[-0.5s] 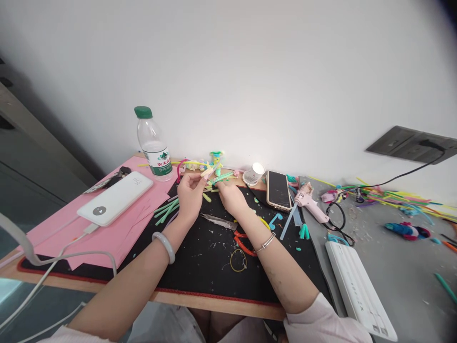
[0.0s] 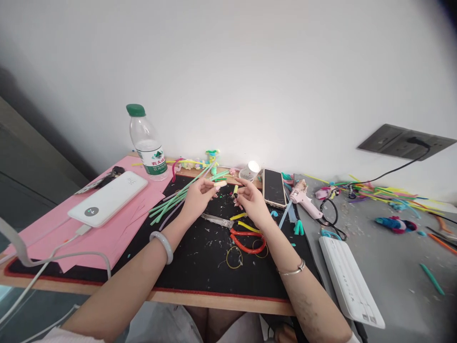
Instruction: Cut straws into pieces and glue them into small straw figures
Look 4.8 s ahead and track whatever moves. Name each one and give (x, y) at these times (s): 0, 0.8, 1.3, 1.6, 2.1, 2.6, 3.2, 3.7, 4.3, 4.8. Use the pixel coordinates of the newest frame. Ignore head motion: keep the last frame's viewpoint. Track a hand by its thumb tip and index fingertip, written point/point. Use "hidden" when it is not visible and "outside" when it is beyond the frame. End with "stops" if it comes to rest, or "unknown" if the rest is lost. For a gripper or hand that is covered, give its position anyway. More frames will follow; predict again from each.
pale yellow straw figure piece: (221, 184) (232, 198) (233, 200) stops
short yellow-green straw piece: (236, 190) (240, 199) (239, 200) (239, 201) stops
left hand: (219, 188)/(214, 187) (228, 202)/(228, 202) (231, 204)/(230, 204) (230, 204)/(229, 204) (233, 205)/(229, 205) (233, 204)/(229, 201) stops
right hand: (238, 197)/(235, 183) (246, 199)/(244, 196) (243, 200)/(242, 201) (243, 200)/(243, 202) (242, 201)/(243, 205) (243, 199)/(241, 196) (240, 201)/(240, 196) stops

